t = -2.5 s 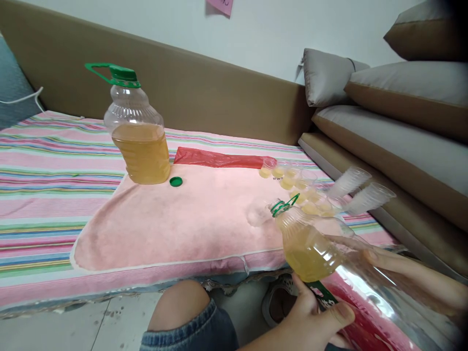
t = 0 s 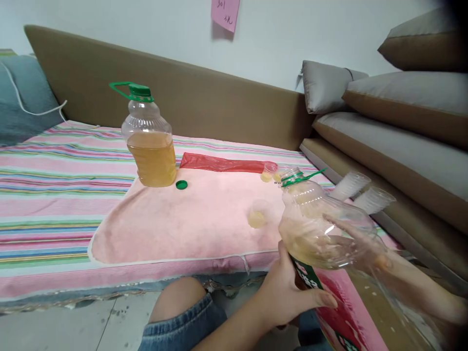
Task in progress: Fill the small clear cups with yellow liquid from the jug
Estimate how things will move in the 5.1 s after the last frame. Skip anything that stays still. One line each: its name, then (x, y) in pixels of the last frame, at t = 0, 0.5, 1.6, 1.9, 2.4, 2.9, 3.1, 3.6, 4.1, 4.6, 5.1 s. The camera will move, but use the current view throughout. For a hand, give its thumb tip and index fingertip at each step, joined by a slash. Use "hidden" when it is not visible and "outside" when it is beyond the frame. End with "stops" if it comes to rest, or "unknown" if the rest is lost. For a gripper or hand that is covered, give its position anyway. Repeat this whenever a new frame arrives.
open clear jug with green handle: (342, 268) (303, 247) (144, 182) (148, 173) stops
small clear plastic cup: (258, 215) (258, 215) (258, 215) (258, 215) (258, 215) (258, 210) (263, 199) (273, 180) stops
left hand: (342, 304)/(308, 238) (259, 268)/(249, 211) (158, 231)/(152, 215) (158, 227)/(160, 215) (249, 222)/(241, 210) (264, 215)/(246, 195) (270, 202)/(255, 184) (278, 186)/(267, 169) (279, 185)/(268, 170) (286, 203)/(281, 191) (282, 247)/(282, 240)
right hand: (369, 250)/(335, 218) (335, 273)/(318, 204) (141, 198)/(174, 162) (173, 197)/(182, 173) (285, 206)/(280, 202) (286, 208)/(278, 208) (296, 202)/(286, 203) (309, 197)/(294, 201) (312, 196)/(298, 201) (372, 194)/(355, 191) unknown

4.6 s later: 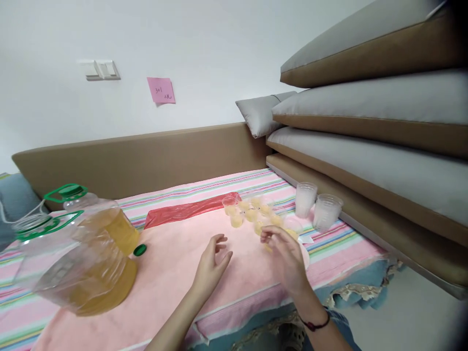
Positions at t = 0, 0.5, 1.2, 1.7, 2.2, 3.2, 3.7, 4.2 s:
open clear jug with green handle: (75, 268) (75, 268) (75, 268) (75, 268) (75, 268) (75, 268) (75, 268) (75, 284)
small clear plastic cup: hidden hidden (326, 206) (331, 203) (275, 215) (217, 274) (214, 283) (214, 283)
left hand: (230, 252)/(226, 238) (226, 312)/(231, 300) (206, 326)/(213, 315) (226, 311)/(232, 302) (218, 303)/(222, 294) (189, 288)/(193, 280) (151, 298)/(151, 285) (74, 337)/(48, 331)

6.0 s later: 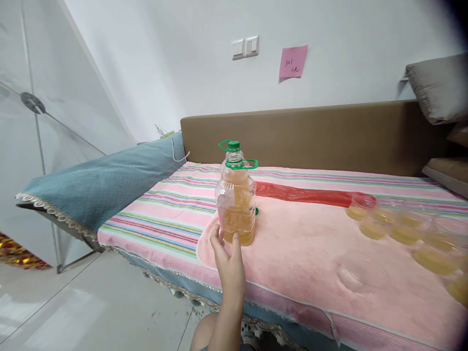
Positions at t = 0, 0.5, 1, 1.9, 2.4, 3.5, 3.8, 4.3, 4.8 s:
open clear jug with green handle: (237, 205) (237, 205) (237, 205) (258, 211) (424, 345) outside outside outside outside
left hand: (234, 230)/(219, 223) (232, 231)/(218, 224) (230, 233)/(216, 227) (230, 229)/(223, 218) (355, 346)/(332, 254) unknown

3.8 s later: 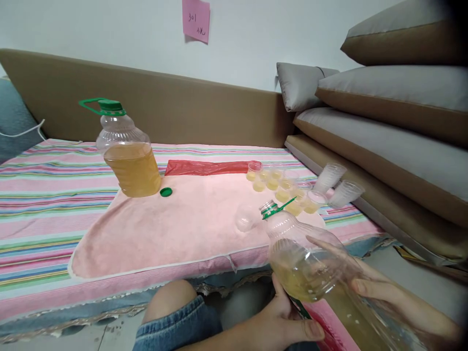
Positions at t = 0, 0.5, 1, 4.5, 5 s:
open clear jug with green handle: (333, 288) (329, 284) (328, 282) (321, 273) (312, 260)
left hand: (332, 343)/(308, 259) (320, 328)/(310, 274) (315, 321)/(316, 279) (309, 301)/(319, 278) (298, 282)/(291, 247)
right hand: (345, 276)/(314, 237) (338, 266)/(310, 235) (331, 259)/(304, 233) unknown

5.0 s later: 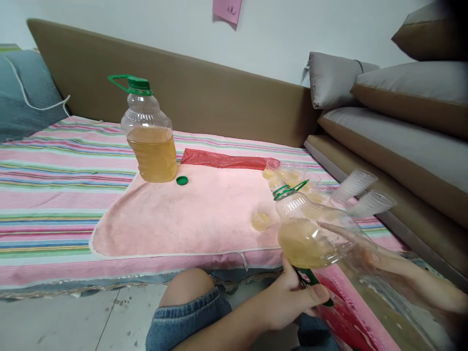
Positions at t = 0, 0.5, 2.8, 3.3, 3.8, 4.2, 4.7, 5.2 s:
open clear jug with green handle: (345, 271) (304, 257) (140, 167) stops
small clear plastic cup: (263, 217) (263, 217) (263, 217) (263, 217) (262, 217) (264, 215) (284, 199) (295, 191)
left hand: (333, 294)/(314, 252) (267, 274)/(258, 209) (229, 228)/(232, 231) (253, 222)/(250, 217) (268, 226)/(252, 199) (270, 222)/(254, 198) (290, 204)/(274, 184) (294, 195)/(283, 179)

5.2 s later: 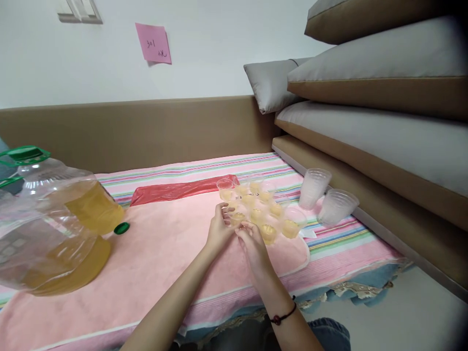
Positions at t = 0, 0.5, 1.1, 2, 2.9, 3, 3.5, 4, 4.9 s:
small clear plastic cup: hidden hidden hidden (347, 201) (337, 198) (337, 198) (339, 201) (365, 185) (193, 254)
left hand: (242, 223)/(229, 206) (240, 222)/(229, 209) (240, 224)/(228, 208) (190, 246)/(190, 251) (189, 259)/(188, 253) (187, 261)/(187, 253) (182, 264)/(182, 253) (183, 264)/(183, 253) (165, 258)/(173, 250)
right hand: (236, 228)/(241, 223) (233, 227)/(238, 222) (231, 230)/(236, 223) (347, 207)/(341, 204) (338, 191)/(367, 182) (330, 194)/(371, 182) (331, 198)/(380, 184) (352, 188)/(418, 174) (189, 261)/(207, 225)

